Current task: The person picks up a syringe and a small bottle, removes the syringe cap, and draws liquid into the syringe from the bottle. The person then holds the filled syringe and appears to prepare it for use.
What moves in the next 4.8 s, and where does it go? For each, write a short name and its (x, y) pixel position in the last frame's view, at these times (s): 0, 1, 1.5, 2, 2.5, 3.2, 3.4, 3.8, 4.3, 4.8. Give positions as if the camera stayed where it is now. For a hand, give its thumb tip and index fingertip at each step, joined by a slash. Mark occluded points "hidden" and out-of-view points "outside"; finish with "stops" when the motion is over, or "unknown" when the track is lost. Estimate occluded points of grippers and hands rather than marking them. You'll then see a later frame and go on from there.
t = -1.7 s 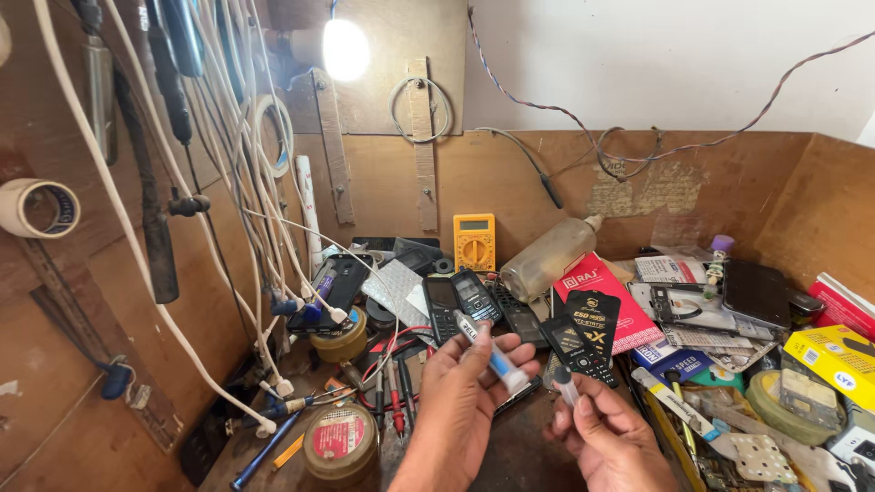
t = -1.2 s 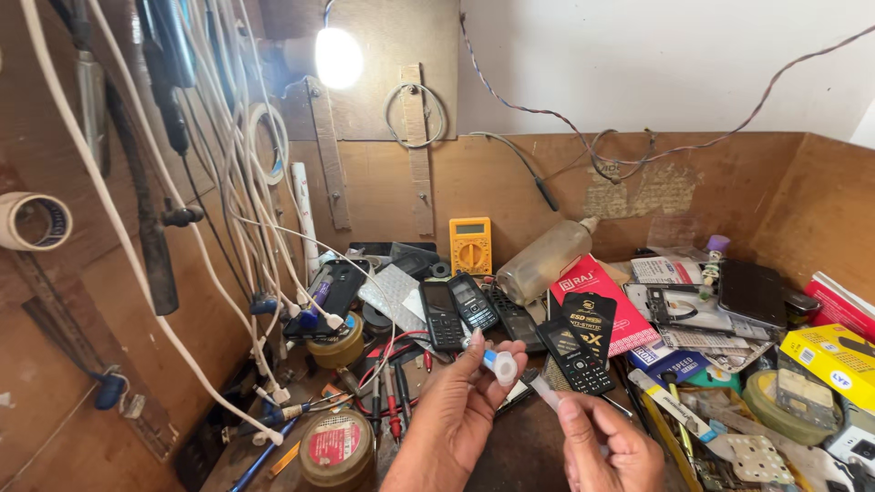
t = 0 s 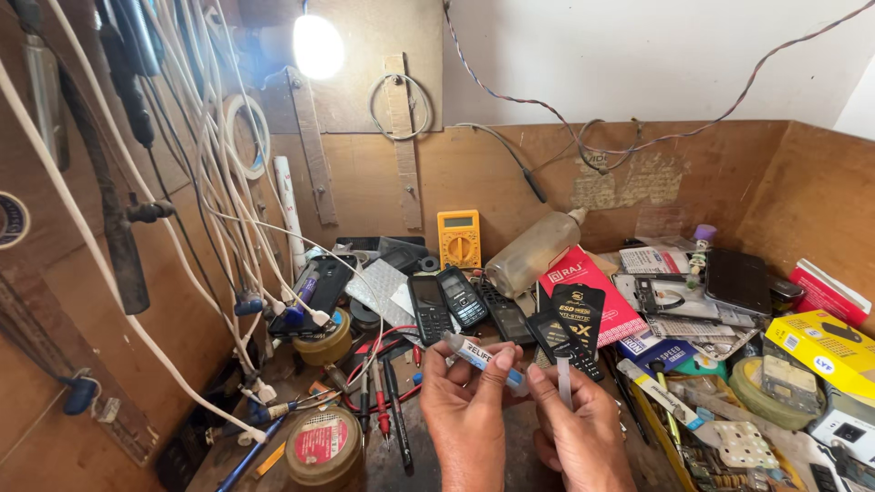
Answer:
clear syringe plunger: (565, 383) (561, 387) (550, 396) (541, 401) (544, 396) (563, 386) (579, 388) (559, 379) (546, 397) (541, 402)
white syringe end cap: (524, 384) (523, 370) (519, 371) (519, 379) (530, 384) (535, 384) (540, 417) (551, 479) stops
left hand: (505, 352)/(475, 343) (483, 344)/(472, 350) (484, 341)/(466, 346) (490, 353)/(468, 352) (500, 362)/(480, 358) (507, 362)/(487, 356) (498, 353)/(480, 344) (471, 343)/(487, 344) (490, 344)/(485, 325) (493, 347)/(484, 325)
right hand: (536, 370)/(527, 387) (534, 371)/(521, 356) (526, 382)/(519, 356) (523, 391)/(524, 360) (530, 392)/(531, 371) (545, 382)/(537, 374) (563, 391)/(547, 389) (561, 388)/(554, 367) (551, 403)/(550, 394) (547, 399)/(549, 405)

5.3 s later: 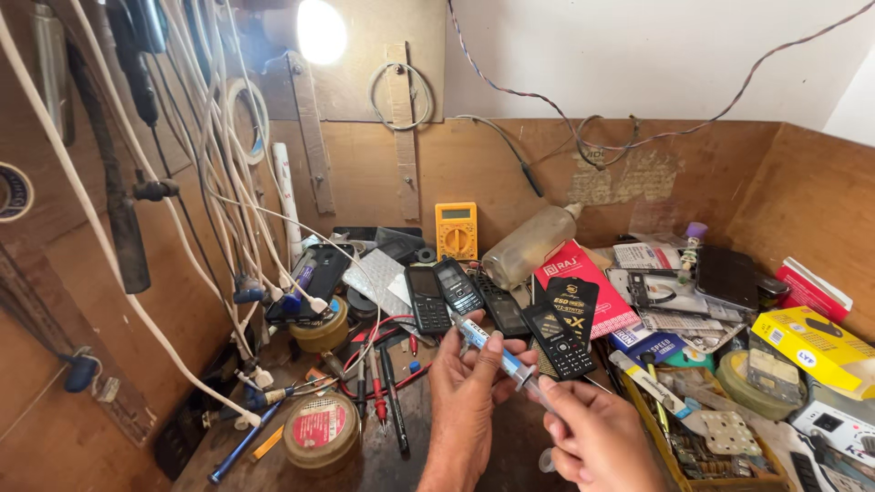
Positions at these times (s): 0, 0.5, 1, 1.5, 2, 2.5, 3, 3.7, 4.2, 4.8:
syringe barrel with blue label: (496, 351) (495, 351) (500, 352) (496, 349) (498, 356) (522, 363) (530, 369) (510, 356) (492, 355) (477, 352)
clear syringe plunger: (541, 395) (538, 383) (541, 387) (546, 387) (565, 397) (577, 396) (580, 405) (567, 378) (550, 379) (517, 367)
small clear bottle: hidden hidden hidden hidden (441, 352) (441, 352) (441, 352) (452, 343) stops
left hand: (496, 335)/(483, 312) (493, 334)/(484, 314) (502, 337)/(489, 312) (495, 335)/(485, 312) (484, 336)/(494, 334) (505, 348)/(525, 347) (518, 350)/(529, 365) (466, 357)/(440, 331) (457, 347)/(449, 316) (459, 354)/(454, 320)
right hand: (551, 383)/(540, 399) (540, 380)/(538, 393) (539, 387)/(537, 399) (546, 383)/(543, 391) (598, 389)/(565, 345) (601, 392)/(557, 367) (566, 397)/(558, 380) (552, 373)/(543, 361) (528, 374)/(518, 357) (498, 369)/(496, 353)

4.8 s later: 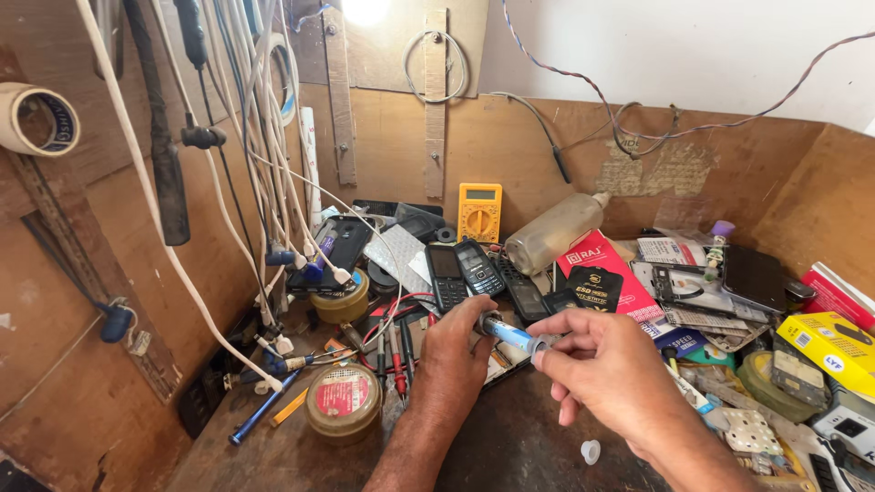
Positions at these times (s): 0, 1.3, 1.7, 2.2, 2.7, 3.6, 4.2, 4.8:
syringe barrel with blue label: (513, 336) (505, 341) (506, 333) (514, 336) (513, 337) (529, 334) (512, 340) (555, 331)
clear syringe plunger: (555, 355) (534, 356) (550, 349) (576, 363) (578, 363) (615, 364) (589, 368) (653, 372)
small clear bottle: (484, 324) (485, 327) (476, 322) (479, 324) (479, 327) (478, 326) (476, 330) (464, 324)
left hand: (490, 338)/(489, 303) (490, 342)/(488, 308) (490, 336)/(482, 307) (492, 337)/(482, 307) (492, 339)/(484, 309) (485, 339)/(480, 313) (487, 342)/(480, 313) (475, 337)/(458, 308)
right hand: (535, 355)/(532, 339) (513, 355)/(523, 350) (533, 348)/(536, 343) (547, 351)/(549, 344) (543, 348)/(548, 345) (584, 336)/(574, 339) (553, 341)/(536, 334) (626, 341)/(597, 336)

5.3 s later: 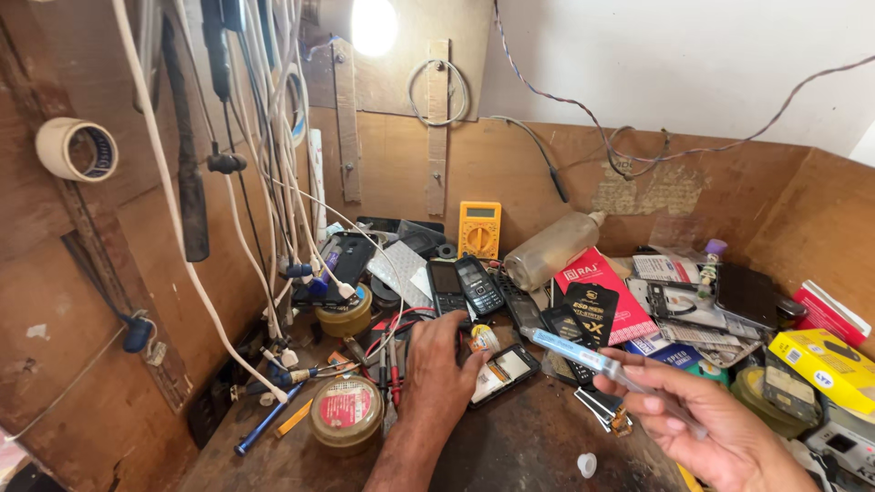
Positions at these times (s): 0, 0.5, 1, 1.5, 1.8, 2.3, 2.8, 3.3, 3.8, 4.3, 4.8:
syringe barrel with blue label: (571, 353) (595, 351) (605, 367) (608, 342) (590, 351) (580, 362) (551, 333) (540, 330) stops
clear syringe plunger: (659, 400) (687, 405) (702, 402) (707, 358) (677, 365) (647, 354) (588, 295) (566, 299) (560, 304) (553, 309) (554, 314)
small clear bottle: (468, 339) (509, 344) (536, 372) (527, 377) stops
left hand: (483, 353)/(464, 316) (521, 358)/(502, 310) (560, 375)/(555, 320) (513, 403)/(513, 341) (492, 377)/(487, 336) (587, 391)/(583, 345) (560, 346)/(564, 316) (551, 336)/(543, 316) (556, 343)/(552, 326) (552, 344)/(548, 326) (552, 344)/(543, 328)
right hand: (641, 373)/(614, 360) (663, 375)/(633, 361) (667, 375)/(644, 366) (663, 337)/(641, 333) (640, 346)/(619, 343) (613, 351)/(594, 350) (587, 212)/(570, 299) (560, 228)/(553, 299) (552, 249)/(552, 301) (548, 261)/(546, 304) (555, 266)/(550, 312)

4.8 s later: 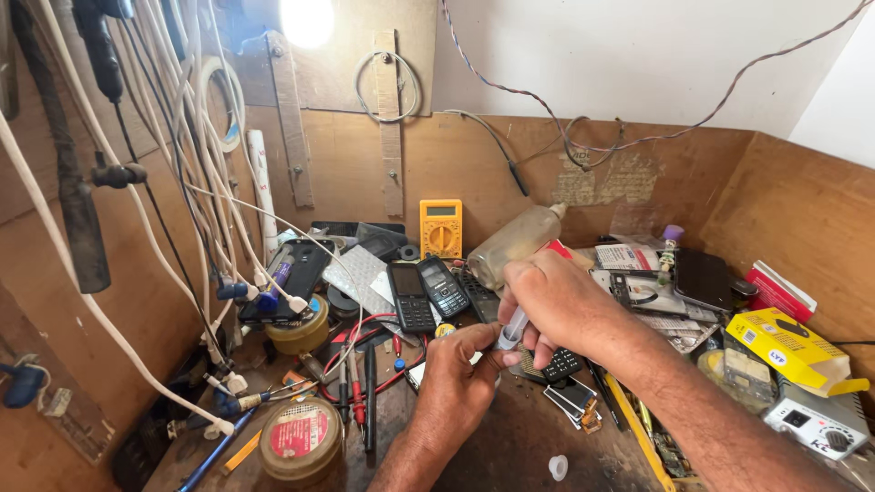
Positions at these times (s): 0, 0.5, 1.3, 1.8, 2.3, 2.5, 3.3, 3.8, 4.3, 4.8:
clear syringe plunger: (515, 324) (510, 324) (515, 321) (509, 324) (511, 330) (514, 328) (516, 317) (528, 301) (521, 281) (521, 285)
left hand: (516, 355)/(506, 338) (509, 355)/(504, 336) (518, 350)/(512, 326) (510, 352)/(509, 329) (515, 349)/(505, 325) (516, 354)/(510, 326) (520, 348)/(516, 320) (526, 344)/(520, 320) (517, 334)/(519, 315) (512, 330)/(525, 328)
right hand: (513, 272)/(512, 320) (515, 277)/(507, 320) (522, 277)/(516, 323) (515, 274)/(512, 321) (513, 282)/(513, 318) (517, 276)/(515, 314) (521, 271)/(518, 315) (527, 241)/(526, 292) (521, 224)/(525, 285) (515, 224)/(505, 291)

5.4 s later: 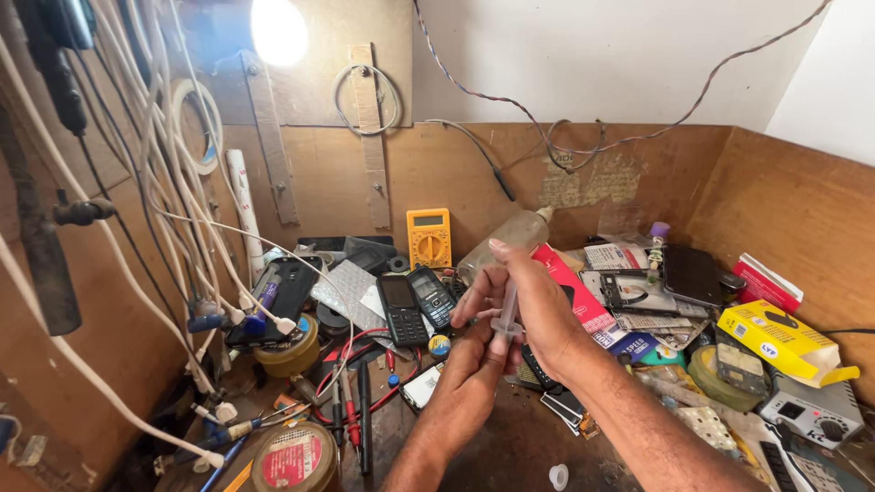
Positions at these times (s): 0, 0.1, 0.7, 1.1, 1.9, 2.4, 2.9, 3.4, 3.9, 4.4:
clear syringe plunger: (510, 299) (508, 294) (498, 292) (500, 299) (490, 310) (494, 309) hidden hidden hidden (508, 288)
left hand: (503, 336)/(515, 324) (501, 335)/(518, 335) (488, 322)/(513, 334) (485, 316)/(504, 301) (480, 322)/(479, 283) (482, 318)/(479, 290) (487, 320)/(487, 285) (490, 324)/(489, 284) (504, 324)/(499, 283) (502, 326)/(521, 322)
right hand: (503, 239)/(477, 309) (505, 241)/(470, 310) (498, 241)/(460, 306) (502, 248)/(464, 311) (498, 258)/(464, 317) (501, 260)/(476, 319) (503, 261)/(484, 320) (500, 260)/(488, 317) (526, 266)/(501, 315) (601, 272)/(535, 293)

